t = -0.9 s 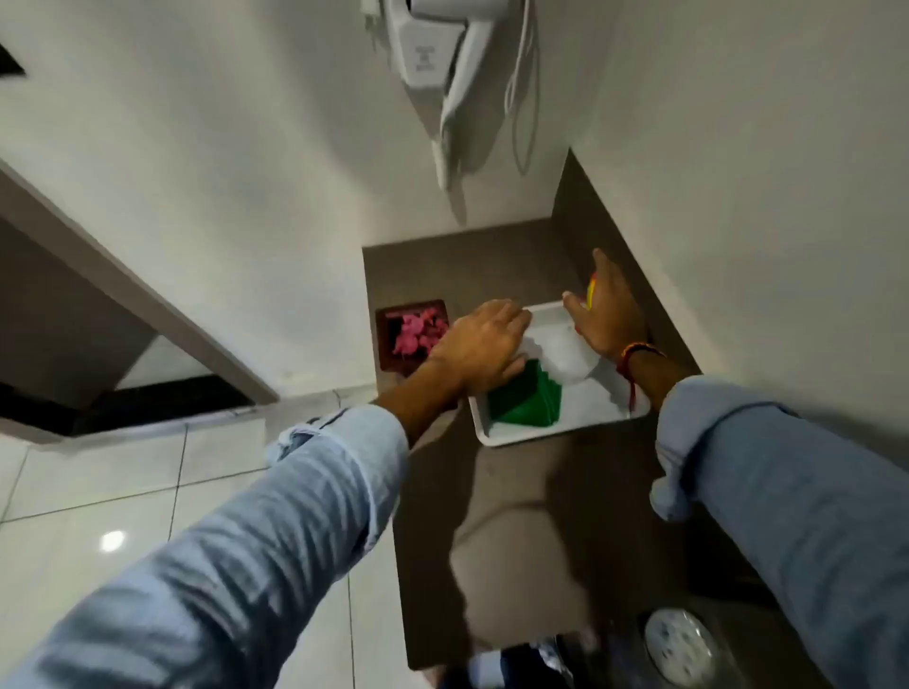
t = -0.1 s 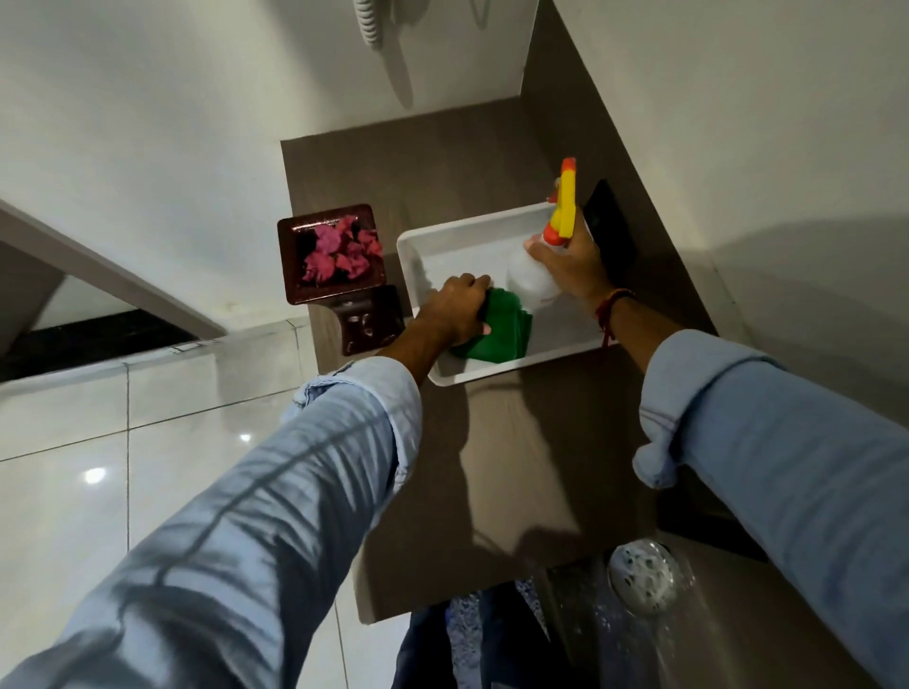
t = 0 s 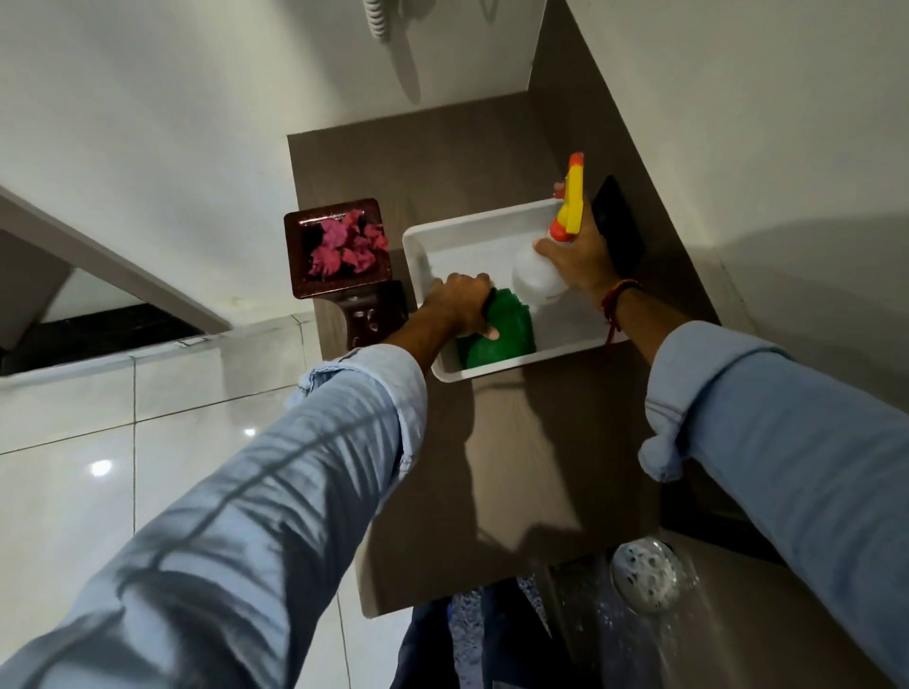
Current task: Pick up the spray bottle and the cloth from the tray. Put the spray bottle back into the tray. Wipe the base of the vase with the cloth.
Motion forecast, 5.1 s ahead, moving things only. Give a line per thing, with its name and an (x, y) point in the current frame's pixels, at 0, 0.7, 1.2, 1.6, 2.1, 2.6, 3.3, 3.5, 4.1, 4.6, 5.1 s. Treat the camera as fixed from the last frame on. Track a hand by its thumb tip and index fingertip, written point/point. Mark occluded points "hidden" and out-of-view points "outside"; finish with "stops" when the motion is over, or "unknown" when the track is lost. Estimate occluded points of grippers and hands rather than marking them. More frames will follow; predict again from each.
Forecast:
white spray bottle with yellow trigger: (547, 257) (516, 300) (395, 495) (411, 490) (449, 453) (529, 287) (540, 285) stops
green cloth: (498, 330) (448, 366) (295, 451) (288, 435) (292, 417) (331, 384) (350, 365) (389, 385) (411, 331) (317, 336) (399, 325)
left hand: (494, 335)/(481, 293) (456, 356)/(445, 332) (305, 430)/(279, 413) (295, 418)/(273, 398) (300, 397)/(279, 381) (339, 376)/(317, 352) (371, 373)/(351, 338) (403, 419)/(391, 370) (350, 313)/(322, 212) (337, 279)/(325, 211) (332, 276)/(326, 210)
right hand: (536, 242)/(565, 188) (496, 244)/(516, 200) (363, 411)/(376, 413) (375, 406)/(386, 404) (430, 360)/(438, 360) (527, 223)/(560, 185) (380, 330)/(369, 373) (373, 343)/(371, 345) (412, 323)/(423, 308) (293, 338)/(331, 311) (383, 333)/(422, 319)

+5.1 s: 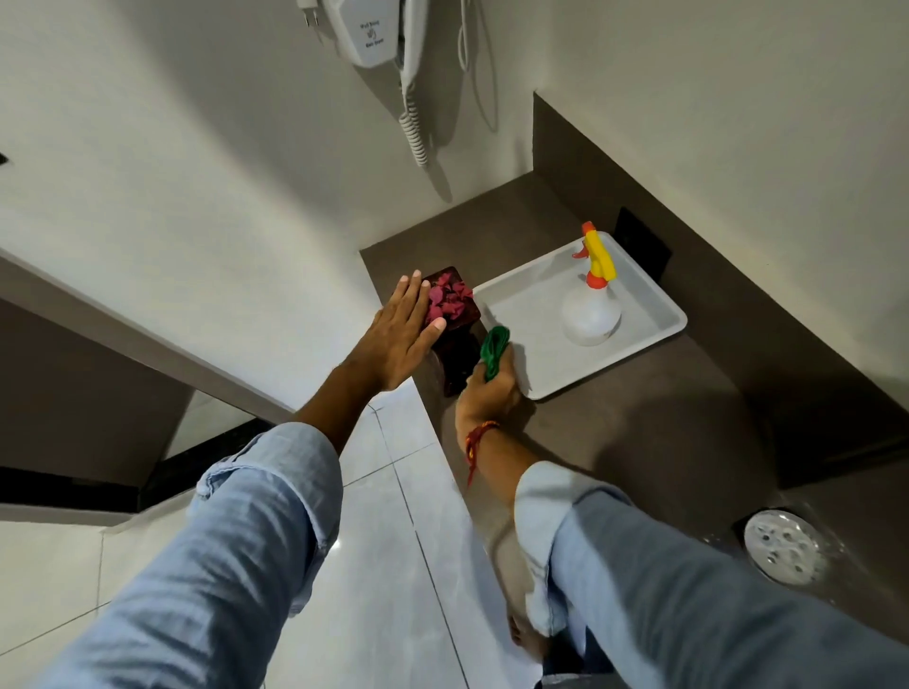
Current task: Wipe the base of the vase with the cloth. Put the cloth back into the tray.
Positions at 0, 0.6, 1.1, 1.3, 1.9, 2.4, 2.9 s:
green cloth: (493, 351) (410, 407) (475, 357) (474, 361) (451, 426) (589, 296) (543, 323)
left hand: (440, 322)/(422, 281) (443, 321)/(425, 280) (442, 321)/(423, 282) (442, 322)/(423, 282) (441, 323)/(422, 282) (596, 338)/(573, 281) (535, 334)/(526, 321)
right hand: (480, 363)/(507, 347) (413, 406)/(422, 394) (470, 369)/(497, 349) (458, 378)/(492, 362) (457, 409)/(454, 409) (586, 284)/(577, 285) (562, 312)/(560, 307)

